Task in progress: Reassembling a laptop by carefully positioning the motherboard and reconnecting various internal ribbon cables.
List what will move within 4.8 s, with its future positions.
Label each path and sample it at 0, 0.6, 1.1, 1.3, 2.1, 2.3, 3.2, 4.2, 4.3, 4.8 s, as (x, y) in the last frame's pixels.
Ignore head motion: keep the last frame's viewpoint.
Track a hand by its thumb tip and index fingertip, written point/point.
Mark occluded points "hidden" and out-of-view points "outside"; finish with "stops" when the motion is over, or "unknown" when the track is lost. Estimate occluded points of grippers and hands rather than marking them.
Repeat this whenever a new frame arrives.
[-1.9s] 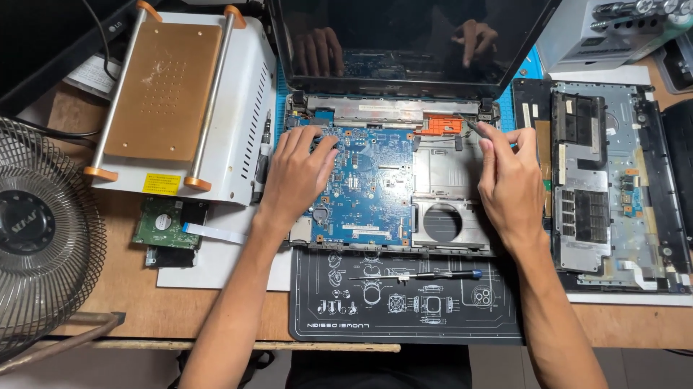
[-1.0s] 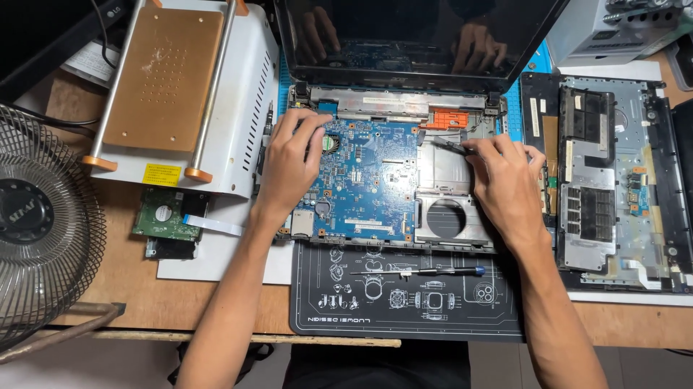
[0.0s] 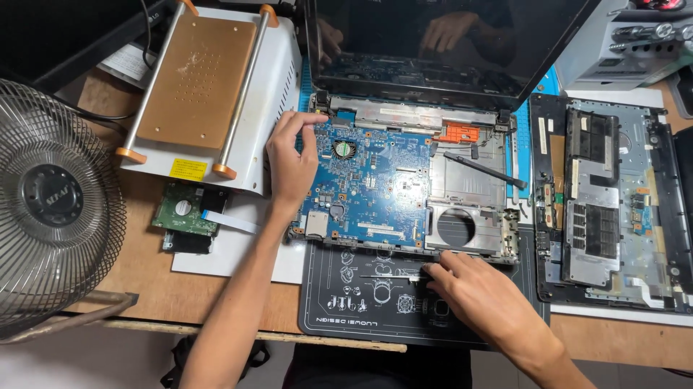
precision screwdriver with blue cap: (424, 278) (426, 216) (338, 67) (335, 51) (314, 62) (315, 63) (314, 68) (314, 74) stops
left hand: (309, 125)/(326, 118) (305, 125)/(323, 120) (302, 122)/(320, 119) (305, 123)/(322, 119) (311, 127)/(313, 111) (311, 128)/(313, 110) (310, 126)/(312, 111) (311, 128)/(317, 115) stops
right hand: (433, 285)/(434, 271) (432, 239)/(432, 230) (341, 71)/(342, 62) (325, 37)/(334, 29) (299, 57)/(326, 47) (301, 59)/(329, 50) (303, 60)/(329, 53) (294, 68)/(326, 57) (292, 69)/(324, 59) (295, 71)/(330, 68)

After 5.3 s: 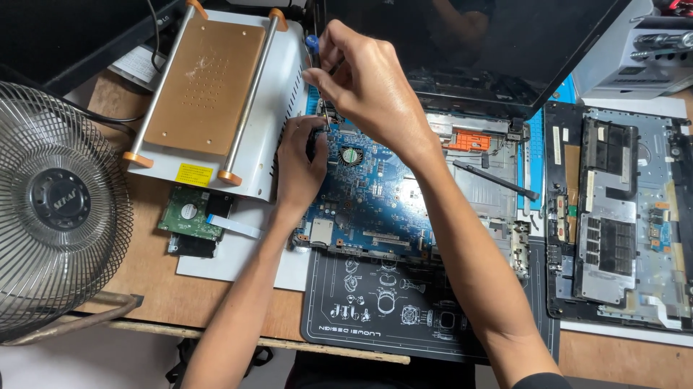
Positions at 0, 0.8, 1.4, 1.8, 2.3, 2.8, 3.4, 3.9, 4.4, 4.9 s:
right hand: (304, 75)/(326, 73) (310, 63)/(334, 61) (298, 61)/(324, 49) (312, 59)/(324, 58) (301, 64)/(325, 48) (314, 59)/(307, 54) (312, 56)/(328, 45) (303, 64)/(317, 55) (314, 59)/(329, 47) (300, 64)/(317, 50)

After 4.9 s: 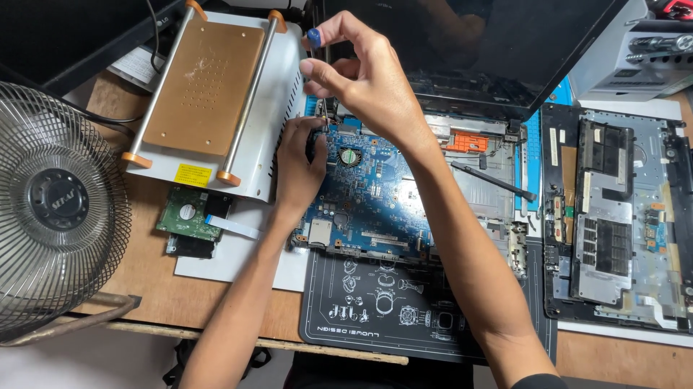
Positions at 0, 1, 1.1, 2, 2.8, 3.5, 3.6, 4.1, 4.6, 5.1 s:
right hand: (298, 64)/(314, 50) (297, 67)/(314, 51) (300, 66)/(313, 51) (303, 62)/(316, 45) (310, 59)/(317, 47) (298, 65)/(314, 51) (306, 59)/(312, 47) (309, 58)/(313, 46) (312, 57)/(307, 46) (316, 58)/(306, 46)

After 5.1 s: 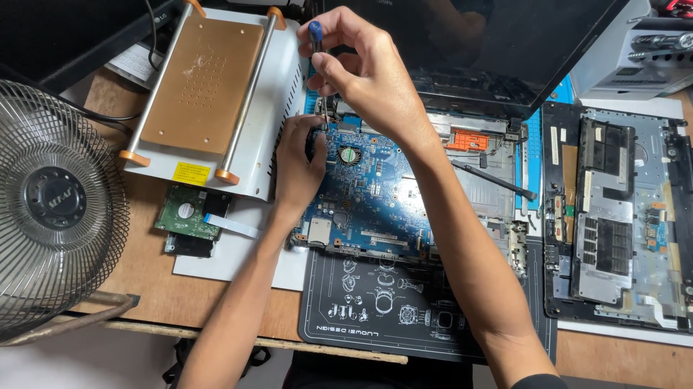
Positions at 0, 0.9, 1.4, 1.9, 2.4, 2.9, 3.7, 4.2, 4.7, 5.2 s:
precision screwdriver with blue cap: (322, 79) (321, 80) (322, 81) (322, 82) (323, 77) (327, 73) (328, 71) (329, 68) (332, 66) (341, 63)
right hand: (316, 55)/(306, 43) (311, 59)/(308, 44) (300, 62)/(308, 48) (299, 62)/(311, 52) (312, 54)/(311, 40) (316, 49)/(314, 31) (317, 45)/(318, 28) (321, 40)/(318, 22) (322, 38)/(326, 23) (333, 34)/(342, 24)

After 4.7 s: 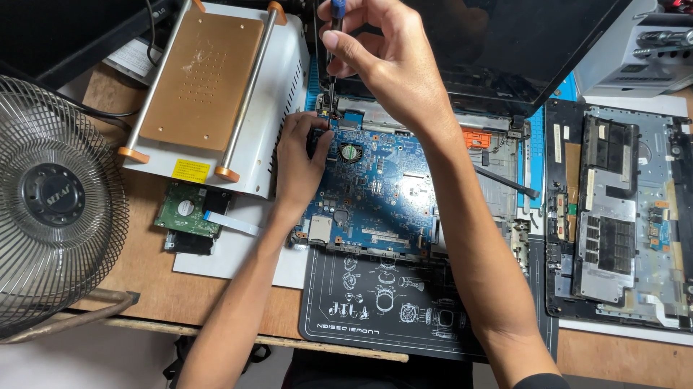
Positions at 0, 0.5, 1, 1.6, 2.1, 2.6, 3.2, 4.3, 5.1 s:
precision screwdriver with blue cap: (334, 61) (342, 58) (328, 83) (324, 94) (326, 94) (325, 100) (324, 101) (319, 95) (319, 95)
left hand: (328, 130)/(326, 129) (324, 124)/(323, 125) (317, 121)/(316, 116) (319, 121)/(319, 117) (322, 123)/(323, 115) (328, 128)/(331, 122) (328, 128)/(331, 129) (319, 124)/(321, 121) (323, 125)/(322, 120)
right hand: (324, 32)/(328, 17) (334, 28)/(344, 18) (316, 54)/(318, 43) (310, 67)/(308, 60) (314, 65)/(306, 61) (312, 71)/(300, 65) (308, 75)/(298, 68) (304, 73)/(321, 69) (302, 72)/(321, 72)

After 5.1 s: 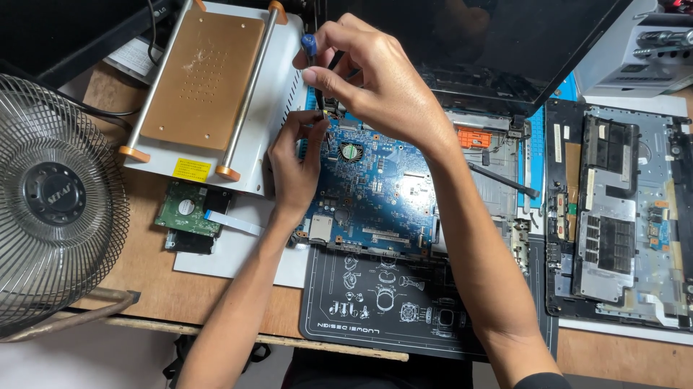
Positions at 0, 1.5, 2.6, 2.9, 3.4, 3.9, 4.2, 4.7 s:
right hand: (303, 71)/(322, 71) (302, 65)/(325, 60) (300, 66)/(324, 60) (300, 66)/(323, 60) (300, 67)/(323, 61) (297, 68)/(332, 61) stops

